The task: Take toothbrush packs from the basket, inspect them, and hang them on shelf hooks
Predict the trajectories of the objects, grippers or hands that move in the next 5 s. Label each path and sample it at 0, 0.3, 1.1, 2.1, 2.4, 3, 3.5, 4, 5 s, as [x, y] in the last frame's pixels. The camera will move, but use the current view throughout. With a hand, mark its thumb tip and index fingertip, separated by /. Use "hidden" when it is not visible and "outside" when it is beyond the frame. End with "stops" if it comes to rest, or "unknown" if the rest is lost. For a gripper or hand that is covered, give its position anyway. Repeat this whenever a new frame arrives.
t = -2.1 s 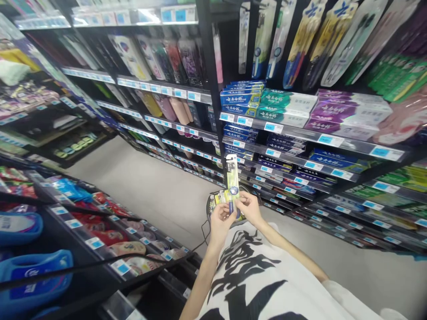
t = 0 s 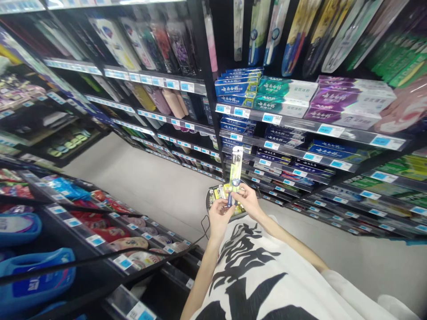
green and blue toothbrush pack: [236, 174] [232, 175] [264, 14] [253, 8] [253, 10] [257, 11] [257, 16] [254, 14] [254, 14]
left hand: [235, 205]/[228, 203] [234, 204]/[229, 203] [235, 203]/[232, 203] [231, 203]/[229, 202] [230, 202]/[227, 202] [231, 202]/[228, 202] [230, 205]/[228, 207] [232, 203]/[233, 206] [225, 220]/[230, 227]
right hand: [232, 194]/[233, 187] [229, 197]/[229, 190] [267, 37]/[260, 50] [255, 25]/[253, 39] [257, 25]/[253, 41] [255, 29]/[252, 43] [254, 37]/[250, 45] [229, 111]/[226, 110] [252, 205]/[251, 204]

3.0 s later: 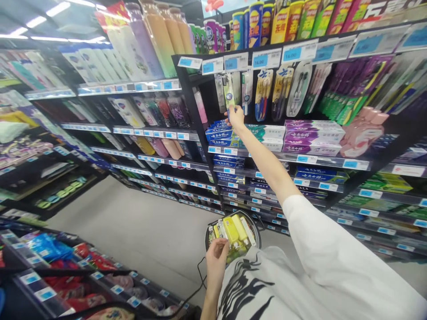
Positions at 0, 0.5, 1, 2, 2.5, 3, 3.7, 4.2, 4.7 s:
white toothbrush pack: [248, 230] [248, 230] [248, 230] [248, 230] [250, 229] [248, 227] [222, 226] [230, 227] [229, 225]
left hand: [229, 242]/[226, 243] [228, 246]/[227, 248] [230, 243]/[232, 246] [226, 265]/[233, 274] unknown
right hand: [231, 101]/[230, 107] [231, 102]/[229, 107] [218, 154]/[216, 153] [255, 241]/[253, 240] [247, 249]/[246, 246] [252, 241]/[251, 240] [225, 244]/[226, 240] [230, 237]/[232, 244] unknown

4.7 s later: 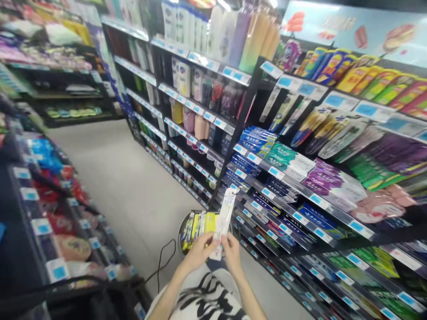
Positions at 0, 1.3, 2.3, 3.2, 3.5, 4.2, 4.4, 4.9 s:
white toothbrush pack: [223, 222] [214, 214] [214, 214] [216, 214] [215, 212] stops
left hand: [220, 241]/[216, 248] [210, 238]/[206, 244] [210, 239]/[208, 242] [211, 240]/[204, 247] [211, 240]/[205, 246] [211, 238]/[211, 236] stops

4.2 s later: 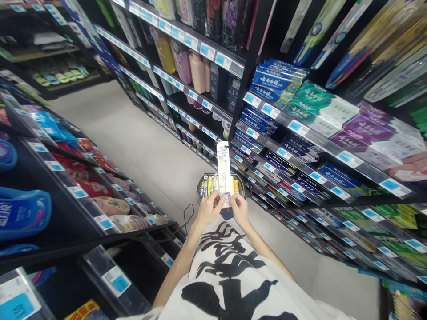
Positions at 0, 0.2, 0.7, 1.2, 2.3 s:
left hand: [224, 198]/[224, 196] [224, 198]/[224, 196] [224, 198]/[223, 197] [224, 198]/[225, 196] [216, 191]/[219, 194]

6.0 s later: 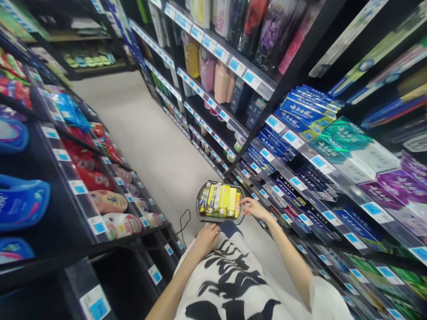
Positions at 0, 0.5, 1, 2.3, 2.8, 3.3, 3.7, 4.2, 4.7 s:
white toothbrush pack: [217, 196] [217, 196] [217, 196] [217, 196] [217, 194] [224, 197] [231, 198] [226, 200] [250, 195]
left hand: [219, 232]/[220, 233] [223, 227]/[224, 230] [218, 222]/[216, 222] [222, 211]/[220, 210] [222, 211]/[219, 207] [227, 222]/[230, 213] [220, 231]/[225, 216] [224, 224]/[225, 224] [231, 228]/[231, 221]
right hand: [241, 209]/[240, 204] [231, 224]/[233, 223] [248, 227]/[249, 230] [245, 248]/[243, 254] [242, 257]/[240, 264] [242, 230]/[238, 235] [228, 213]/[226, 211] [229, 214]/[227, 208] [235, 228]/[239, 214]

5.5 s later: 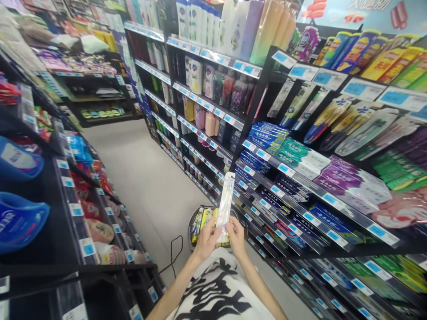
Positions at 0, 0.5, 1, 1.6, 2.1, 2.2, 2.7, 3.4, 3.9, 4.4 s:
white toothbrush pack: [225, 205] [227, 204] [229, 205] [229, 206] [229, 206] [229, 205] [238, 202] [221, 200] [219, 199] [204, 204]
left hand: [222, 226]/[222, 225] [221, 224]/[225, 223] [223, 225]/[225, 226] [224, 226]/[225, 225] [224, 226]/[225, 224] [223, 226]/[225, 223] [224, 227]/[225, 218] [218, 222]/[218, 213] stops

